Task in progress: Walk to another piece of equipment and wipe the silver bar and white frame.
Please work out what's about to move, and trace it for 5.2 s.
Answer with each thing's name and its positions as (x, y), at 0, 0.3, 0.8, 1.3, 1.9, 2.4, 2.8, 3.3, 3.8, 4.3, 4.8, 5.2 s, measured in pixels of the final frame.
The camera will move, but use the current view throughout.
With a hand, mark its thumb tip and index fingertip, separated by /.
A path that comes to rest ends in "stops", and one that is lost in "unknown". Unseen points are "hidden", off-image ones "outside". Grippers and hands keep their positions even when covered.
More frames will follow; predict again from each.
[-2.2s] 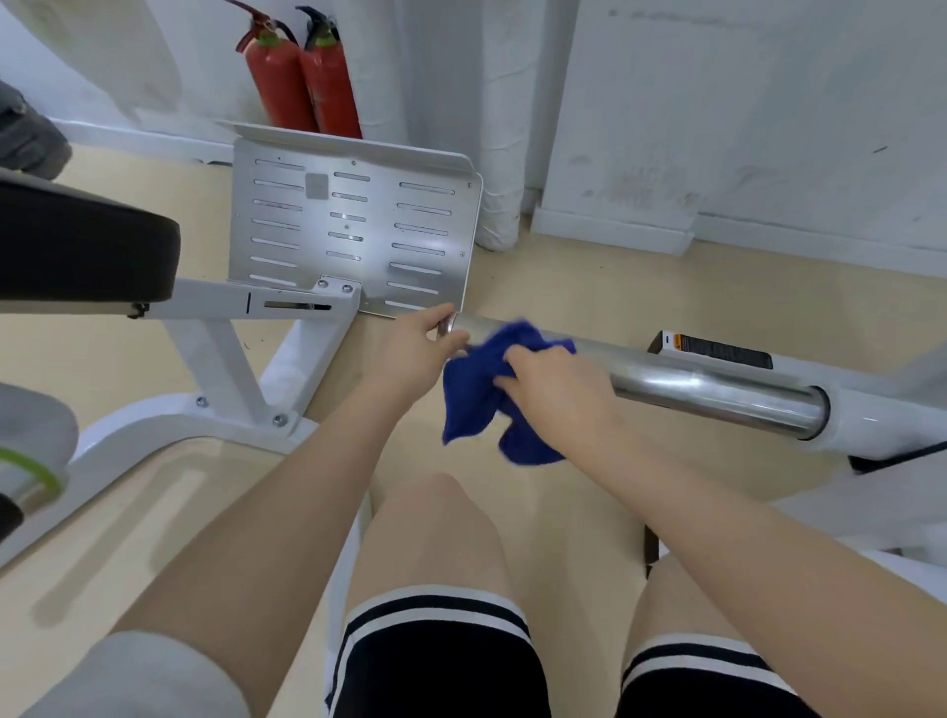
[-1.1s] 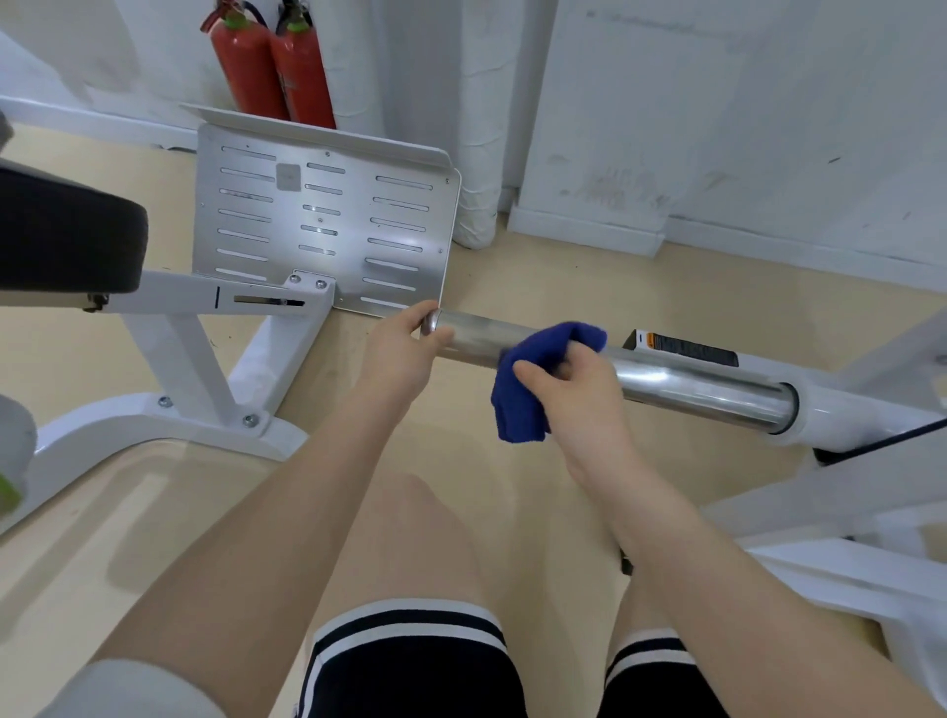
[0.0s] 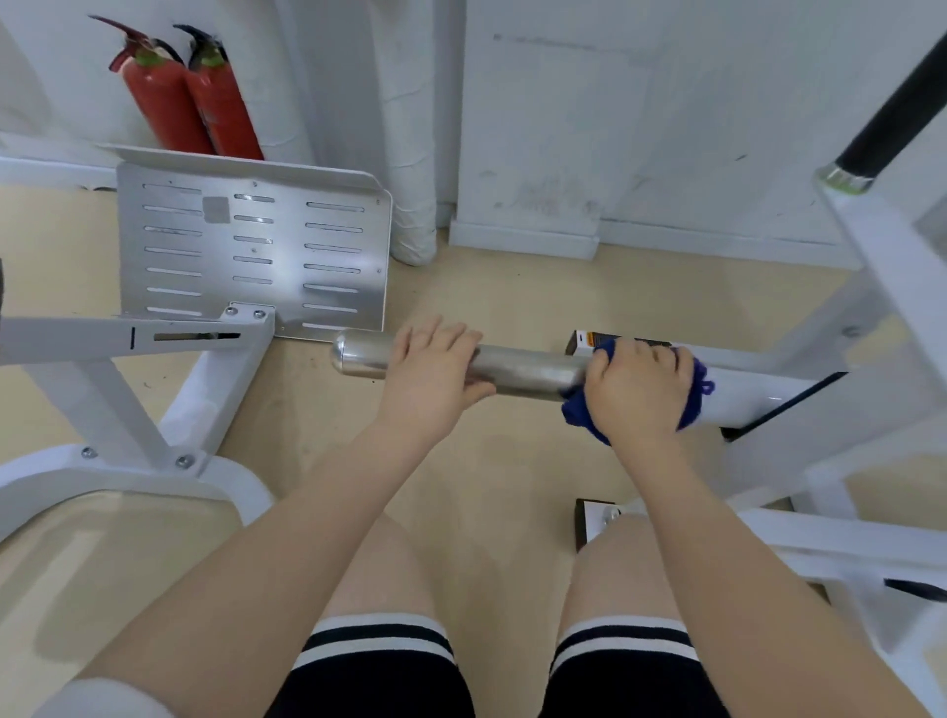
blue cleaning cloth: (633, 388) (643, 395) (626, 387) (525, 380) (427, 370) (472, 366) (595, 381) (695, 355) (671, 383) (669, 396) (731, 514) (768, 365)
left hand: (492, 379)/(475, 327) (486, 383)/(481, 339) (485, 387)/(481, 342) (351, 329)/(345, 318) (345, 351)/(349, 321) (349, 347)/(346, 322) (350, 344)/(340, 323) (602, 390)/(601, 345) (601, 386)/(601, 344) (602, 385)/(602, 344) (707, 422)/(711, 345) (713, 402)/(707, 374)
right hand: (606, 348)/(616, 373) (634, 365)/(637, 362) (593, 355)/(615, 380) (470, 330)/(486, 349) (342, 335)/(362, 306) (419, 391)/(425, 330) (524, 382)/(572, 353) (689, 363)/(727, 347) (666, 373)/(676, 379) (671, 423)/(688, 390) (765, 516)/(737, 485) (855, 401)/(842, 375)

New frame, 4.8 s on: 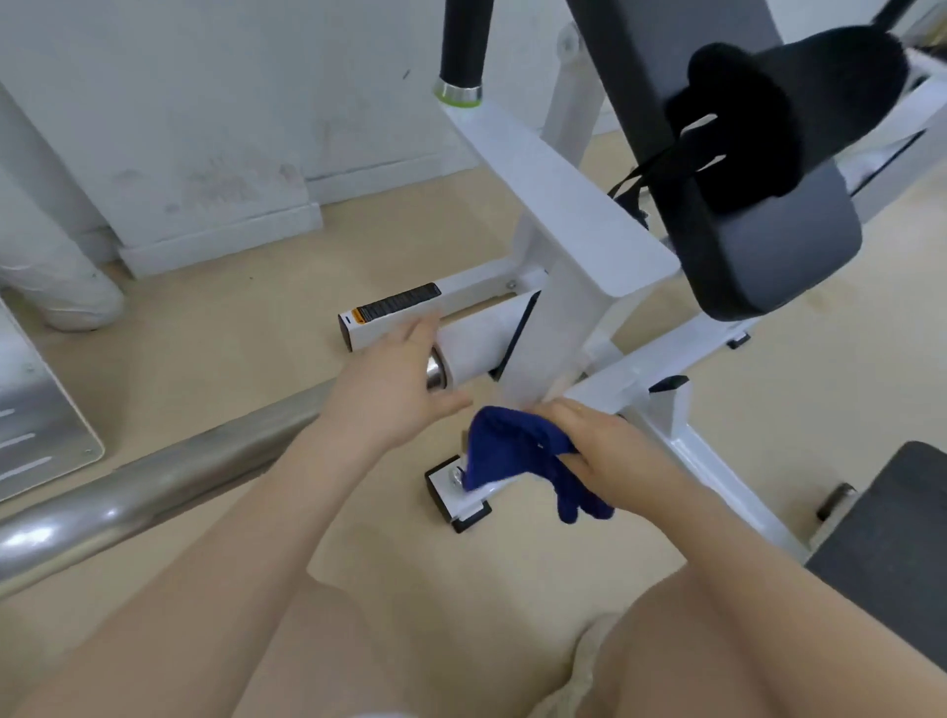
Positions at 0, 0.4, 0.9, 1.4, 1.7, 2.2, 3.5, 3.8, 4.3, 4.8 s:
blue cleaning cloth: (525, 453) (494, 297) (623, 262) (601, 273) (618, 266) (597, 273) (609, 264) (578, 291) (562, 295) (579, 310)
left hand: (466, 388)/(435, 307) (466, 358)/(451, 330) unknown
right hand: (549, 440)/(519, 423) (567, 298)/(550, 276) (579, 252)/(559, 279) (566, 278)/(538, 275) (584, 265)/(560, 269) (564, 302)/(541, 281) (618, 240)/(606, 253) (572, 327)/(565, 304) (562, 332)/(548, 305) (590, 333)/(573, 313)

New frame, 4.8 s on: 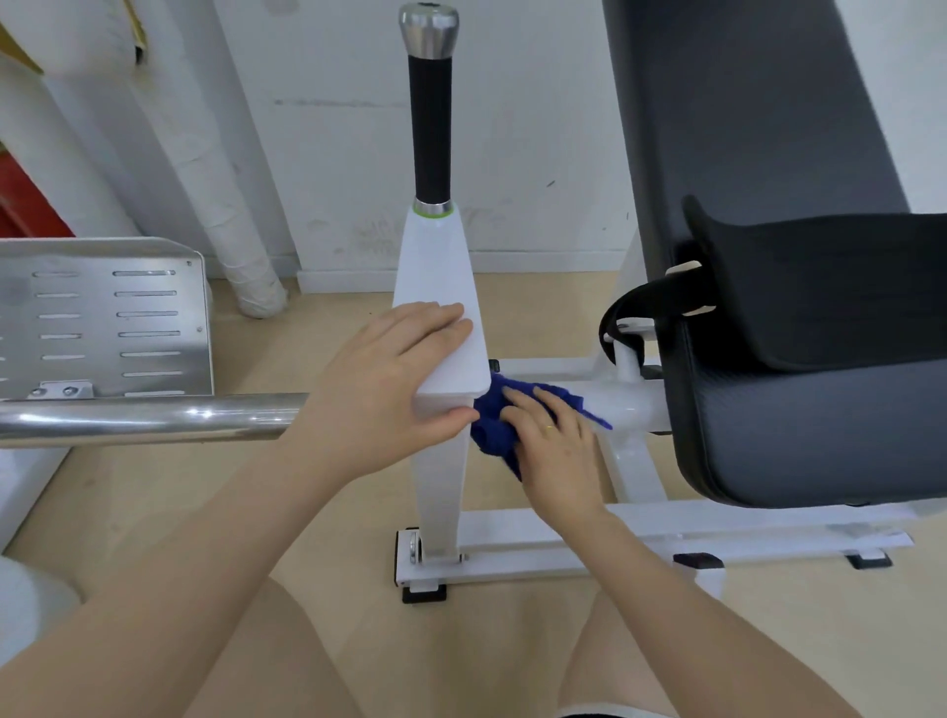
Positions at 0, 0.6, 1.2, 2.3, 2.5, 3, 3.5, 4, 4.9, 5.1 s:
blue cleaning cloth: (515, 415) (538, 396) (536, 418) (465, 233) (421, 273) (444, 271) (445, 289) (438, 286) (433, 266) (434, 274)
left hand: (470, 401)/(457, 325) (468, 408)/(460, 329) (463, 306)/(457, 268) (394, 230)/(441, 242) (360, 232)/(386, 223) (391, 222)/(414, 230) (396, 227)/(426, 231) (329, 219)/(369, 259) (364, 253)/(393, 256) (380, 254)/(400, 250)
right hand: (519, 441)/(507, 415) (529, 366)/(525, 377) (481, 364)/(494, 379) (480, 244)/(472, 223) (407, 283)/(402, 280) (459, 303)/(437, 251) (449, 352)/(432, 264) (452, 310)/(412, 316) (414, 287)/(426, 265) (410, 310)/(438, 256)

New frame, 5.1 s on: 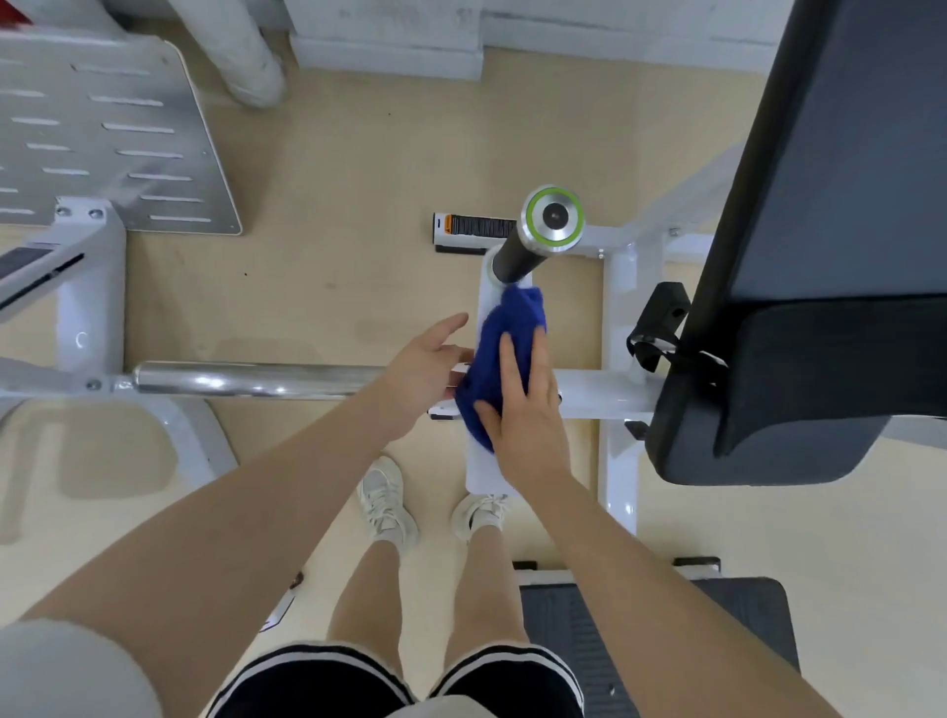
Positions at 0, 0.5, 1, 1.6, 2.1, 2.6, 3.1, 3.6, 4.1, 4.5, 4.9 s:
blue cleaning cloth: (500, 358) (503, 407) (501, 404) (495, 403) (493, 389) (490, 410) (511, 448) (496, 435) (482, 449) (435, 442) (447, 435)
left hand: (457, 349)/(470, 314) (449, 326)/(493, 347) (445, 322)/(491, 334) (386, 346)/(426, 372) (432, 373)/(463, 384) (436, 380)/(470, 389) (445, 424)/(490, 427) (444, 457)/(496, 422) (433, 465)/(489, 426) (407, 394)/(426, 369) (412, 407)/(423, 365)
right hand: (479, 398)/(505, 336) (493, 386)/(525, 348) (477, 430)/(517, 369) (454, 460)/(462, 409) (471, 388)/(532, 329) (455, 428)/(518, 355) (478, 470)/(527, 413) (464, 446)/(483, 426) (458, 445)/(490, 435) (447, 453)/(432, 433) (464, 458)/(445, 424)

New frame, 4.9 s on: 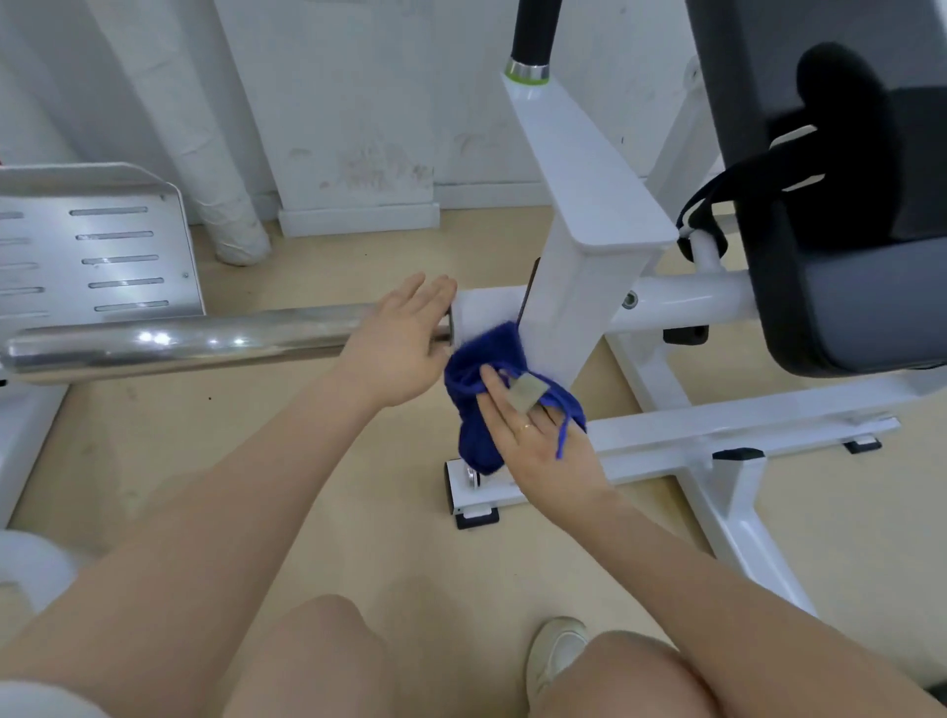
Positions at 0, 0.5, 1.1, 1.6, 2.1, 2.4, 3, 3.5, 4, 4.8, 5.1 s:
blue cleaning cloth: (500, 392) (564, 394) (594, 338) (557, 384) (543, 428) (597, 348) (543, 404) (509, 400) (535, 335) (513, 395) (517, 397)
left hand: (442, 335)/(448, 272) (534, 344)/(540, 288) (526, 331)/(527, 288) (514, 338)/(531, 305) (516, 344)/(533, 310) (503, 338)/(537, 321) (486, 376)/(492, 351) (497, 362)/(501, 345) (442, 374)/(461, 379) (466, 398)/(493, 346) (468, 405)/(503, 357)
right hand: (534, 422)/(492, 378) (545, 401)/(548, 380) (563, 338)/(600, 286) (546, 391)/(542, 365) (545, 440)/(545, 427) (577, 378)/(607, 311) (551, 448)/(523, 439) (495, 407)/(489, 396) (512, 370)/(494, 369) (516, 392)/(493, 362) (516, 422)/(520, 377)

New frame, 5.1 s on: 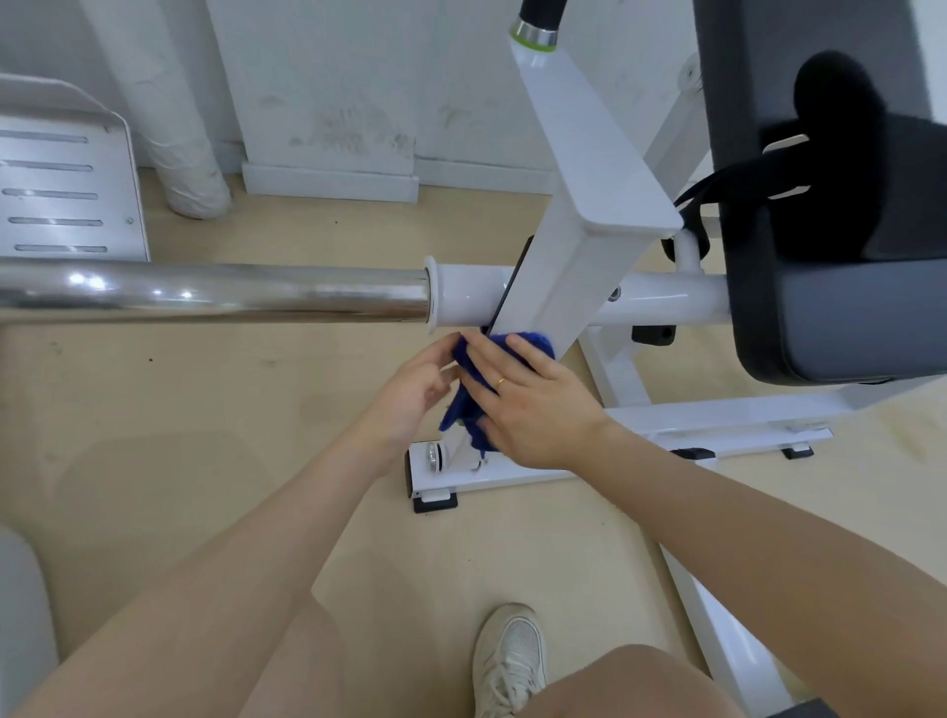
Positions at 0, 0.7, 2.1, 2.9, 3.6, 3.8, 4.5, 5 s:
blue cleaning cloth: (491, 382) (519, 377) (509, 400) (493, 443) (569, 438) (538, 430) (624, 430) (661, 426)
left hand: (441, 386)/(481, 339) (445, 467)/(475, 394) (443, 451)/(489, 386) (460, 437)/(481, 356) (486, 438)/(465, 383) (479, 435)/(473, 397) (512, 500)/(492, 509) (533, 439)/(535, 394)
right hand: (488, 407)/(495, 362) (520, 384)/(500, 366) (519, 413)/(479, 383) (506, 446)/(506, 387) (546, 452)/(544, 402) (518, 465)/(489, 423) (605, 454)/(601, 417) (649, 441)/(646, 399)

